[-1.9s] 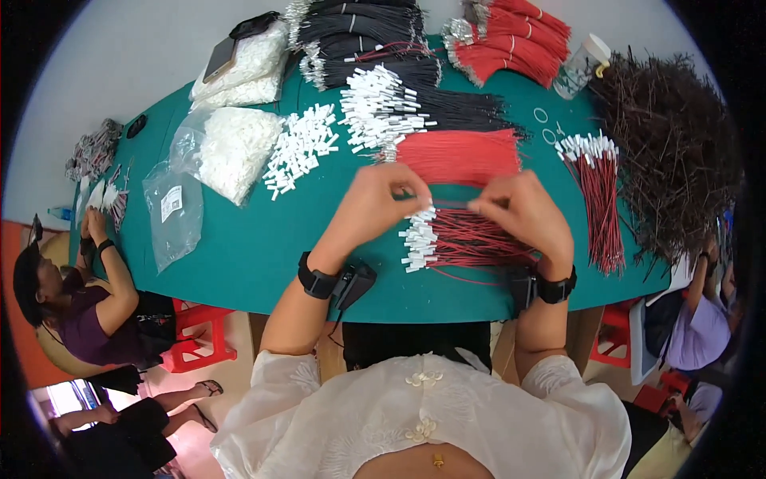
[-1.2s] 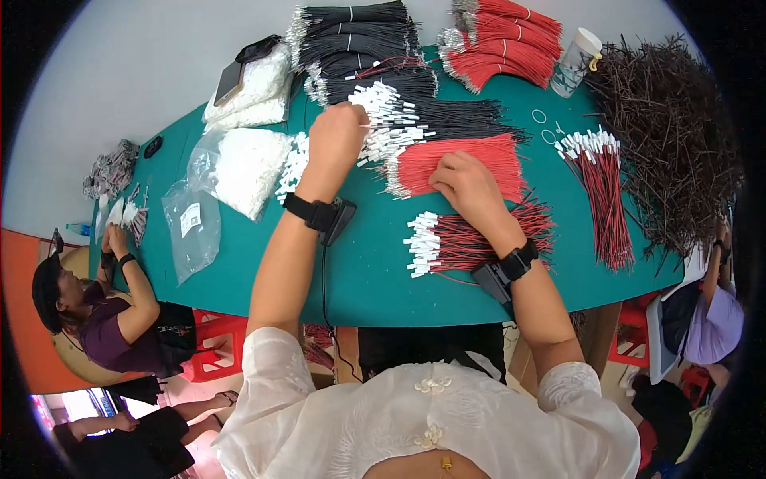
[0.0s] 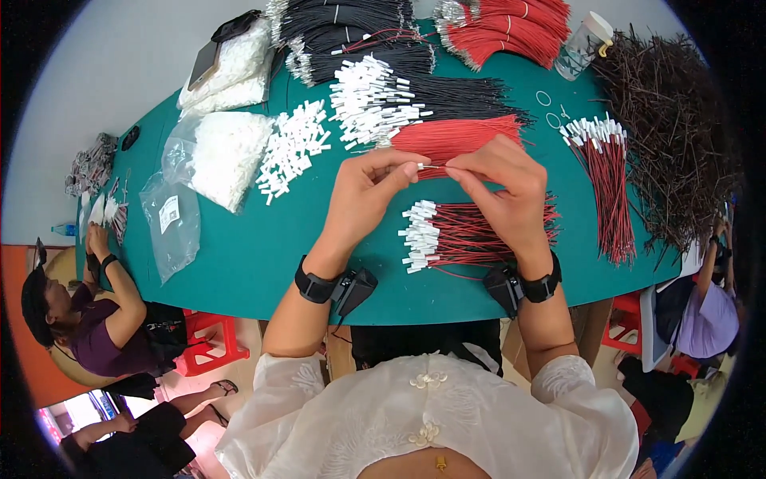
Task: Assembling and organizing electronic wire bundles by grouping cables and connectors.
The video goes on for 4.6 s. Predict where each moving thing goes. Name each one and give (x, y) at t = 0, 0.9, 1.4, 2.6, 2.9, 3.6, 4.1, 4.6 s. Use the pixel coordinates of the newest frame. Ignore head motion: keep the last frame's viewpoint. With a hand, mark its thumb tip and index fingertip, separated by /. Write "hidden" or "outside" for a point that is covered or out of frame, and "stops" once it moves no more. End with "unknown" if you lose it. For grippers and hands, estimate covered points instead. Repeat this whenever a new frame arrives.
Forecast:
left hand: (413, 166)/(421, 160) (417, 170)/(422, 163) (417, 171)/(421, 161) (418, 173)/(421, 162) (418, 173)/(421, 163) (423, 176)/(428, 166) (414, 181)/(413, 168) (387, 125)/(385, 116)
right hand: (457, 170)/(457, 162) (449, 172)/(451, 164) (445, 173)/(446, 166) (444, 175)/(447, 173) (443, 175)/(446, 172) (442, 176)/(444, 172) (462, 199)/(462, 190) (429, 168)/(429, 160)

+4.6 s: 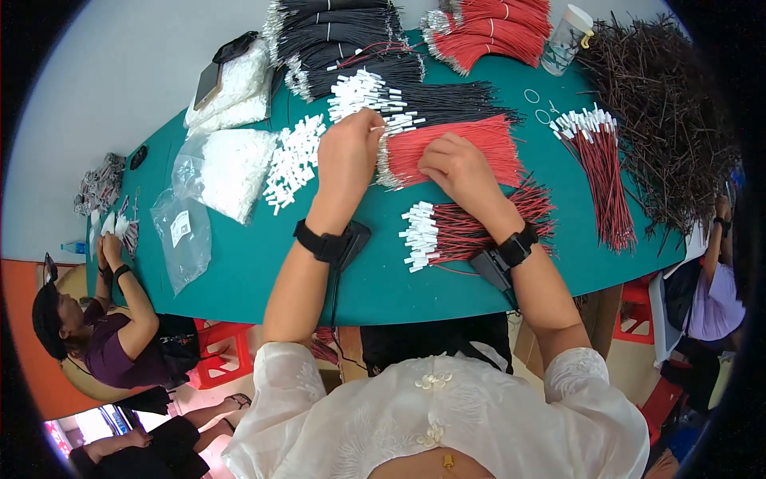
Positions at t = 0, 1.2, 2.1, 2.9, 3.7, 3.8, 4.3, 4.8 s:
black wire with white connector: (385, 127) (412, 175) (414, 178) (418, 176) hidden hidden hidden hidden
black wire with white connector: hidden hidden hidden hidden hidden hidden (384, 145) (408, 166)
left hand: (383, 133)/(380, 125) (405, 176)/(408, 166) (406, 177)/(410, 168) (413, 177)/(414, 173) (369, 120)/(368, 114) (369, 118)/(368, 113) (371, 144)/(379, 138) (400, 167)/(405, 156)
right hand: (425, 171)/(425, 164) (442, 176)/(439, 164) (438, 182)/(435, 172) (430, 179)/(430, 176) (429, 174)/(426, 163) (429, 174)/(427, 163) (437, 161)/(433, 153) (442, 171)/(440, 162)

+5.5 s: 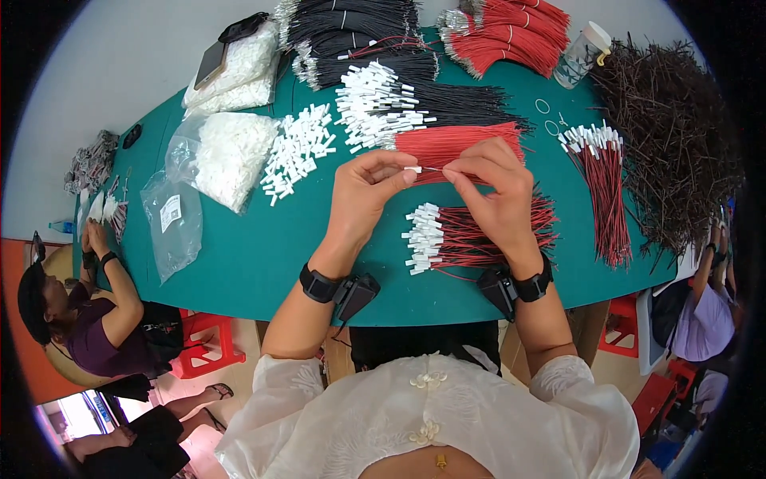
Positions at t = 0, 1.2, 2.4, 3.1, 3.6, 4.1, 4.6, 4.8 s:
black wire with white connector: hidden hidden (366, 110) (421, 172) (423, 173) (422, 173) (425, 177) (427, 180)
left hand: (413, 174)/(412, 159) (423, 184)/(416, 175) (360, 117)/(360, 111) (413, 172)/(418, 164) (416, 175)/(419, 167) (416, 176)/(419, 168) (419, 178)/(422, 170) (420, 181)/(423, 172)
right hand: (451, 173)/(453, 166) (442, 182)/(443, 173) (439, 170)/(438, 160) (455, 171)/(454, 162) (454, 176)/(451, 165) (452, 177)/(451, 167) (446, 183)/(446, 171) (447, 184)/(446, 173)

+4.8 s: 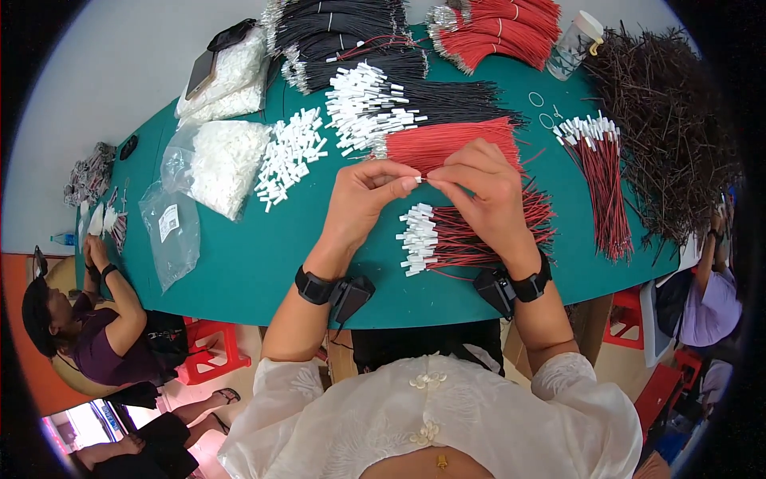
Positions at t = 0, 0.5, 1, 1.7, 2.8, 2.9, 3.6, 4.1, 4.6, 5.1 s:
black wire with white connector: (419, 180) (422, 180) (422, 176) (423, 179) (421, 177) (420, 176) (425, 176) (436, 215) hidden hidden
red wire: (427, 178) (428, 180) (429, 175) (430, 179) (428, 177) (427, 177) (438, 174) (446, 215) hidden hidden
left hand: (412, 181)/(415, 172) (416, 182)/(419, 173) (416, 178)/(419, 169) (414, 175)/(418, 169) (415, 176)/(419, 170) (415, 176)/(418, 169) (411, 179)/(409, 175) (423, 211)/(426, 200) (374, 128)/(373, 128) (354, 116)/(356, 108)
right hand: (439, 183)/(438, 172) (435, 186)/(437, 177) (437, 180)/(440, 170) (437, 180)/(436, 173) (438, 180)/(437, 171) (438, 180)/(438, 170) (449, 175)/(454, 170) (446, 180)/(449, 170) (432, 173)/(431, 167) (445, 156)/(443, 145)

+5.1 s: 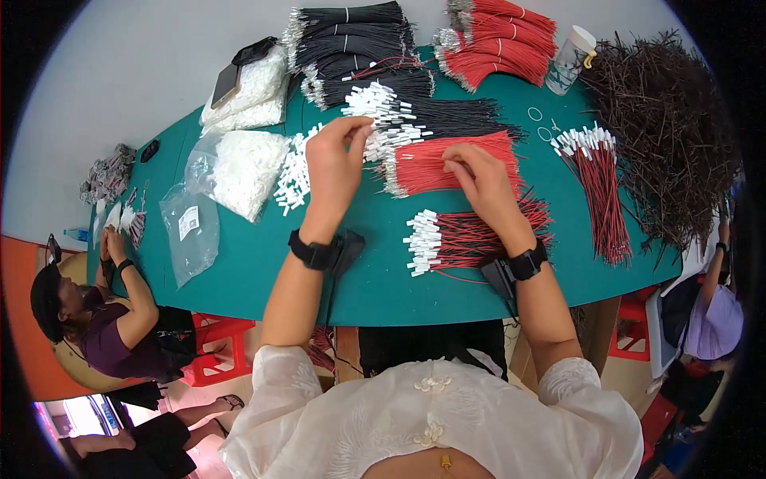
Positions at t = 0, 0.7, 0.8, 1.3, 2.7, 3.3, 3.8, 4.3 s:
black wire with white connector: (376, 125) (413, 175) (419, 180) (419, 183) (419, 184) (423, 188) stops
red wire: (443, 159) (440, 181) (440, 185) (440, 184) (440, 183) (434, 187) stops
left hand: (368, 130)/(370, 123) (400, 173)/(408, 166) (405, 178)/(414, 170) (407, 181)/(418, 174) (414, 188)/(413, 175) (417, 192)/(415, 181) stops
right hand: (449, 167)/(448, 157) (453, 180)/(450, 171) (454, 182)/(450, 173) (451, 188)/(451, 177) (451, 187)/(450, 180) (446, 192)/(443, 184) stops

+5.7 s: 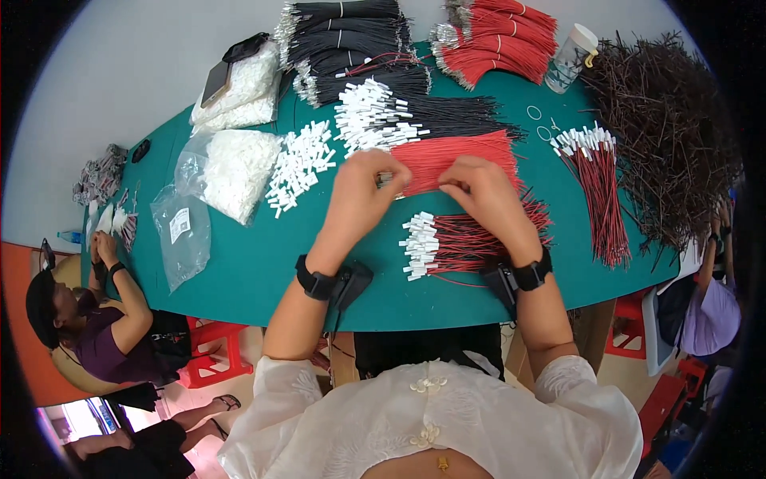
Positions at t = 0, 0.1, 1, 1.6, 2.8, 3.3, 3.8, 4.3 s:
black wire with white connector: hidden hidden hidden (377, 136) (414, 181) (415, 183) (414, 183) (421, 187)
red wire: hidden hidden hidden (435, 168) (439, 178) (438, 181) (437, 186) (433, 187)
left hand: (405, 180)/(404, 176) (389, 149)/(389, 146) (397, 124)/(391, 126) (368, 139)/(373, 126) (409, 190)/(409, 168) (409, 190)/(409, 174) (409, 191)/(408, 175) (415, 195)/(415, 180)
right hand: (445, 190)/(448, 183) (434, 186)/(435, 177) (434, 175)/(435, 168) (443, 171)/(439, 163) (449, 182)/(447, 173) (449, 181)/(451, 176) (447, 186)/(448, 181) (443, 186)/(444, 180)

